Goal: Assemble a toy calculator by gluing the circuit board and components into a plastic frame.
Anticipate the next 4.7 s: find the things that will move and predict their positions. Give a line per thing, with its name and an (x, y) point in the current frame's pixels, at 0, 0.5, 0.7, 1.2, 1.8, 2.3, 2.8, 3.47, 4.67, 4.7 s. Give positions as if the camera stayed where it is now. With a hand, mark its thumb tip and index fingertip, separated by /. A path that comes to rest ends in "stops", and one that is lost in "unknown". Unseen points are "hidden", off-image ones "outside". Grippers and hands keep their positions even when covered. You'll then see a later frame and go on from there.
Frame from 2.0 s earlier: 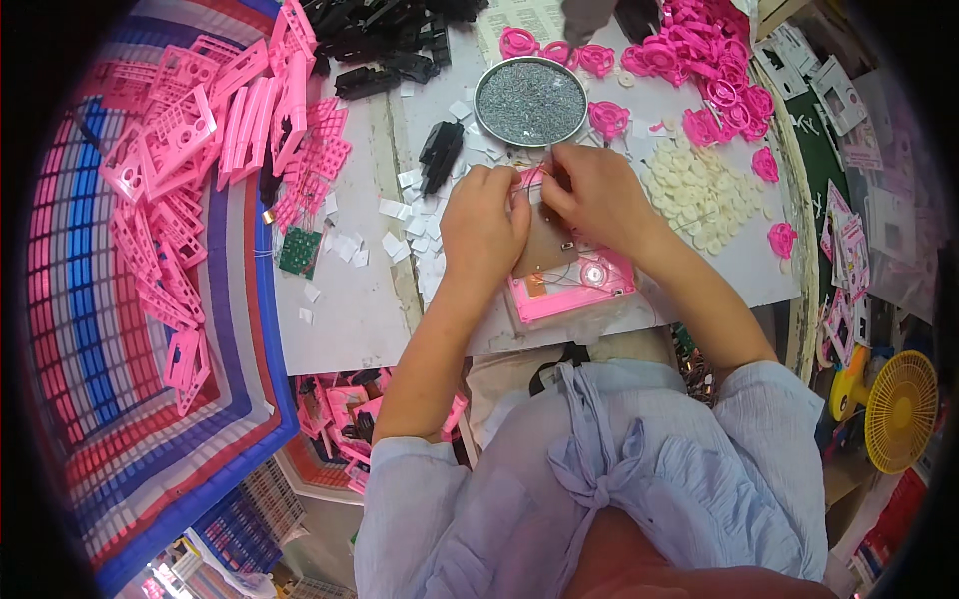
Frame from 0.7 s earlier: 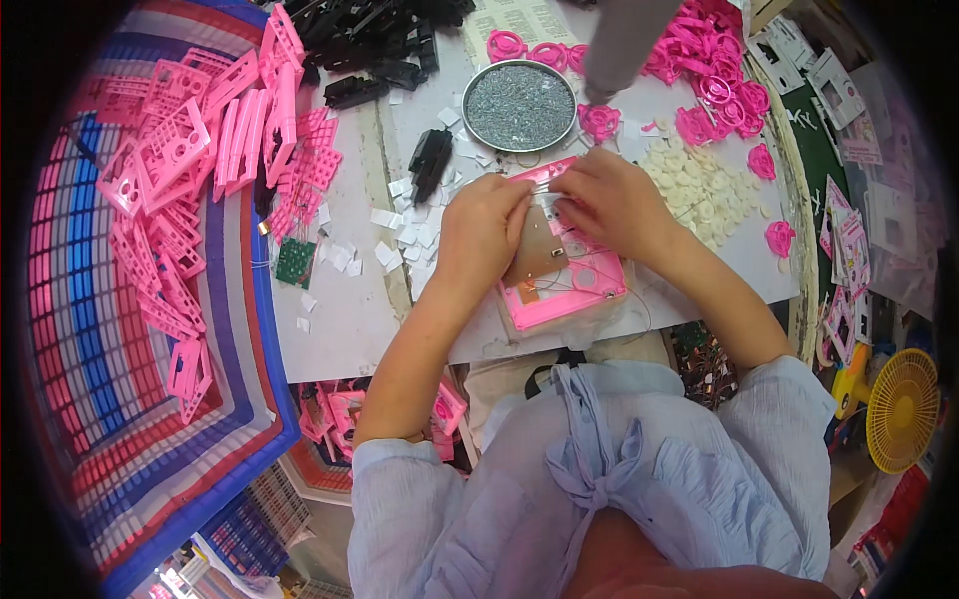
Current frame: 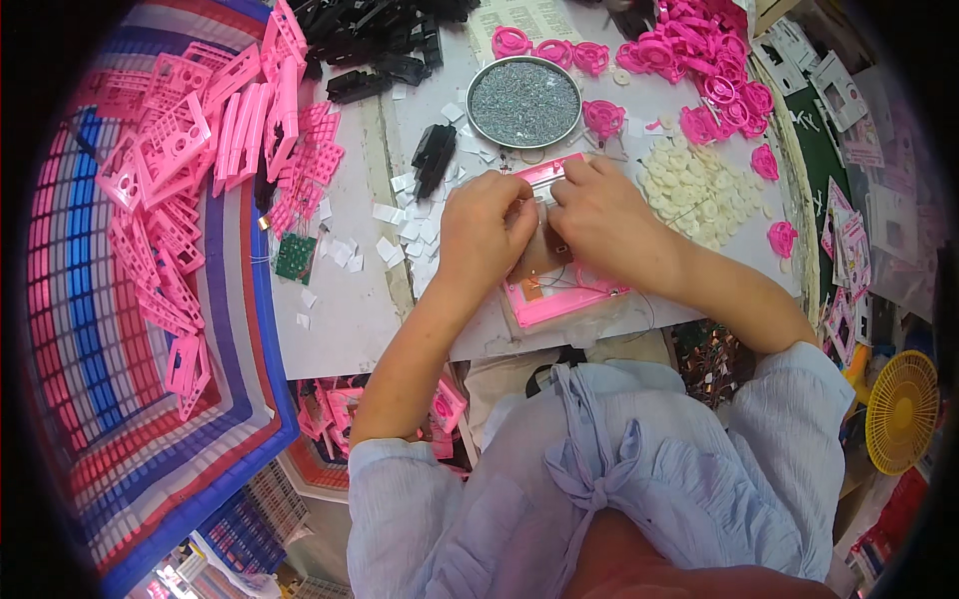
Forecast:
left hand: (528, 203)/(521, 195) (557, 212)/(555, 201) (543, 200)/(538, 192) (544, 195)/(530, 194) (543, 196)/(537, 190) (543, 202)/(538, 188) (547, 201)/(548, 178) (541, 184)/(535, 171) (490, 211)/(478, 201) (493, 217)/(483, 207)
right hand: (567, 228)/(567, 220) (580, 238)/(582, 228) (579, 235)/(578, 222) (566, 213)/(570, 199) (569, 211)/(575, 201) (576, 225)/(571, 214) (576, 229)/(574, 220) (593, 222)/(578, 211) (546, 193)/(533, 178) (534, 185)/(520, 171)

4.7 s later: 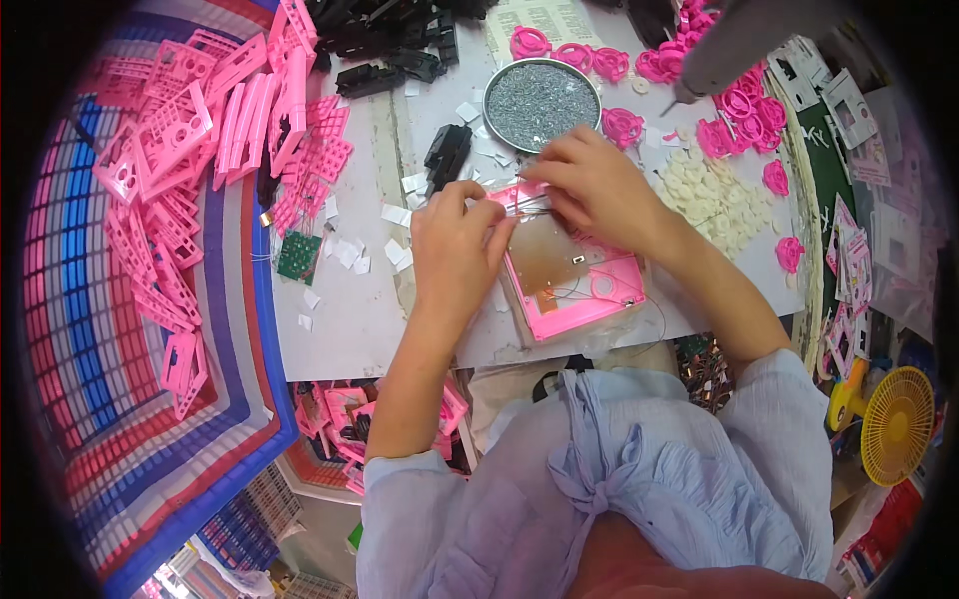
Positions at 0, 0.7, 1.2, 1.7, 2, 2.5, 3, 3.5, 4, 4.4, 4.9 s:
black plastic slot mechanism: hidden hidden hidden hidden hidden hidden (533, 254) (544, 220) (544, 227) (544, 228) (535, 228)
left hand: (508, 223)/(498, 212) (537, 208)/(526, 188) (541, 219)/(537, 207) (543, 237)/(541, 223) (529, 237)/(525, 228) (516, 234)/(512, 226) (509, 220)/(501, 214) (517, 214)/(513, 202) (516, 223)/(522, 208) (525, 202)/(514, 205) (527, 198)/(518, 199)
right hand: (552, 192)/(538, 177) (553, 201)/(548, 187) (582, 227)/(567, 192) (611, 172)/(582, 135) (531, 56)/(521, 30) outside (553, 280)/(533, 245) (588, 233)/(567, 194) (583, 233)/(550, 203) (585, 230)/(554, 204) (574, 227)/(556, 206)

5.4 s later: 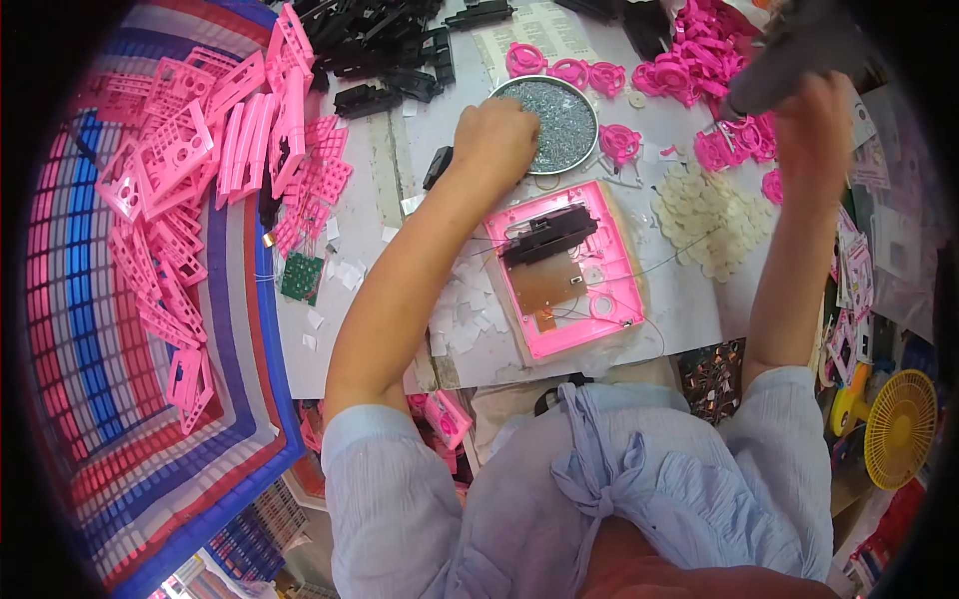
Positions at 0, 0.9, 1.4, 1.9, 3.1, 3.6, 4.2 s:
black plastic slot mechanism: (548, 235) (551, 228) (538, 248) (542, 252) (524, 250) (538, 251) (538, 252)
gray electric screwdriver: (802, 57) (779, 193) (673, 165) (617, 179) (711, 163) (653, 170) (624, 201)
left hand: (534, 133)/(524, 134) (563, 249)/(562, 239) (541, 269)/(513, 233) (543, 268)/(522, 237) (538, 244)/(525, 243) (538, 268)/(516, 238) (541, 262)/(521, 245)
right hand: (817, 88)/(813, 56) (647, 237)/(621, 163) (533, 213)/(536, 170) (506, 218)/(511, 186) (567, 222)/(536, 164) (519, 217)/(517, 175) (503, 233)/(513, 216)

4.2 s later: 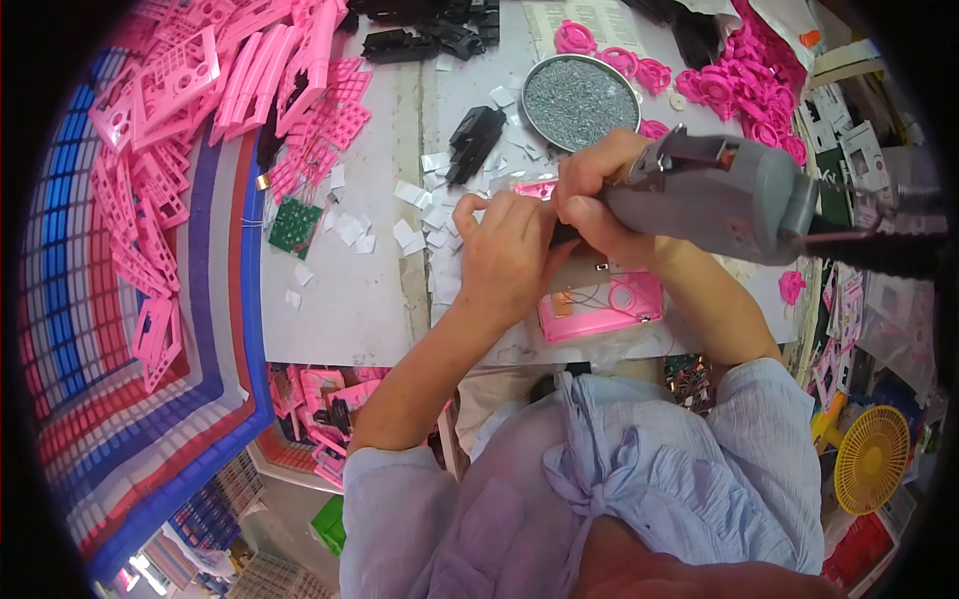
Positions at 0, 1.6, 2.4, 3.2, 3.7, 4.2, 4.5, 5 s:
pink plastic frame with circuit board: (590, 262) (587, 261) (591, 254) (594, 253) (593, 255) (586, 255) (588, 260) (398, 417)
black plastic slot mechanism: (565, 232) (579, 198) (578, 192) (627, 186) (629, 194) (621, 190) (627, 197) (364, 394)
gray electric screwdriver: (704, 198) (814, 77) (814, 77) (868, 186) (845, 230) (732, 110) (691, 103) (753, 50)
left hand: (570, 242)/(556, 220) (561, 250)/(546, 193) (555, 154)/(545, 139) (622, 233)/(617, 222) (615, 249)/(612, 234) (589, 211)/(591, 190) (592, 213)/(591, 180) (363, 399)/(349, 375)
right hand: (558, 202)/(575, 186) (605, 200)/(593, 151) (738, 73)/(712, 41) (757, 214)/(741, 134) (717, 252)/(712, 189) (613, 129)/(625, 111) (580, 146)/(594, 108) (711, 83)/(717, 70)

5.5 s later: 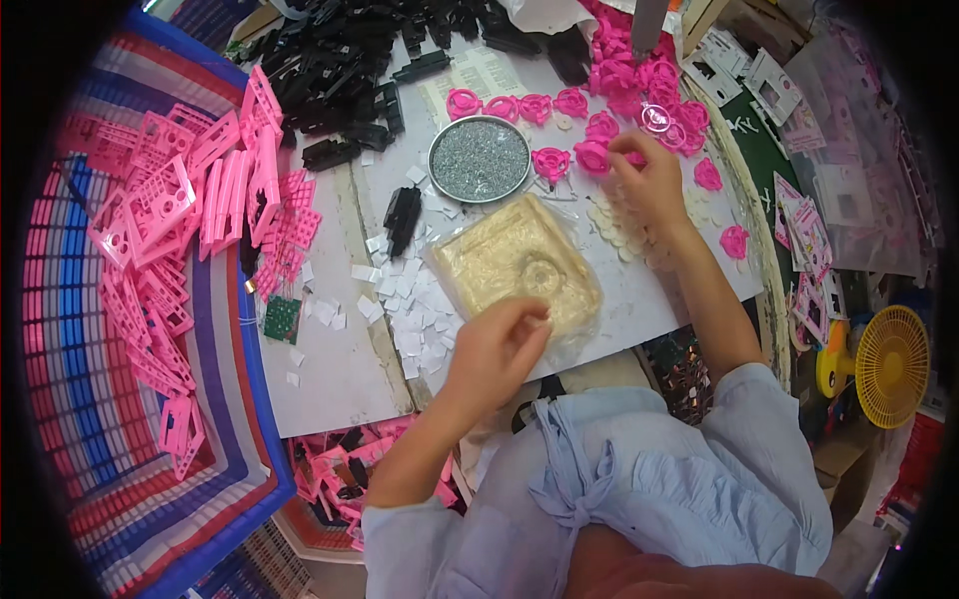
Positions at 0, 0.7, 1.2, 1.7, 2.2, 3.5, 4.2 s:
round magenta knob: (629, 159) (548, 275) (506, 286) (540, 273) stops
round magenta knob: hidden (570, 279) (613, 116) (592, 128) stops
green and brown circuit board with wires: (282, 317) (282, 317) (282, 317) (282, 317) (282, 317) (417, 267) (366, 275)
left hand: (539, 330)/(535, 310) (560, 287)/(561, 256) (505, 291)/(524, 258) (555, 351)/(549, 293) (478, 335)/(466, 286) (413, 286)/(413, 267) (302, 215)/(290, 206)
right hand: (612, 158)/(610, 148) (575, 301)/(541, 257) (596, 200)/(589, 152) (544, 261)/(548, 251) (572, 257)/(563, 241) (473, 246)/(450, 232) (570, 250)/(558, 249)

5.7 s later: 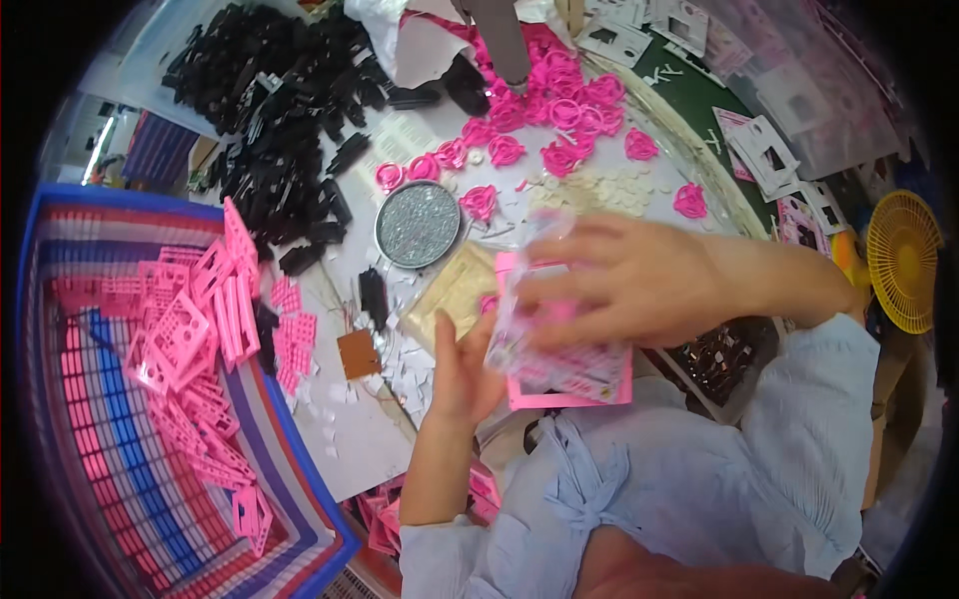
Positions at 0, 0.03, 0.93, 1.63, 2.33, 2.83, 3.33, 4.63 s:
pink plastic frame with keypad grid: (566, 337) (566, 339) (449, 318) (456, 337) (435, 321) (444, 344) (494, 328) (482, 320)
Hello Kitty printed panel: (554, 307) (547, 325) (453, 357) (463, 358) (439, 335) (453, 361) hidden hidden
left hand: (447, 318)/(505, 299) (449, 313)/(513, 302) (458, 382)/(365, 343) (457, 360)/(385, 342) (388, 370)/(407, 371) (365, 364)/(374, 346) (494, 408)/(492, 389) (469, 366)/(460, 357)
right hand: (631, 317)/(553, 291) (601, 343)/(519, 349) (487, 327)/(460, 300) (494, 380)/(451, 317) (503, 357)/(483, 334) (522, 360)/(499, 344) (534, 300)/(495, 278) (531, 307)/(484, 272)

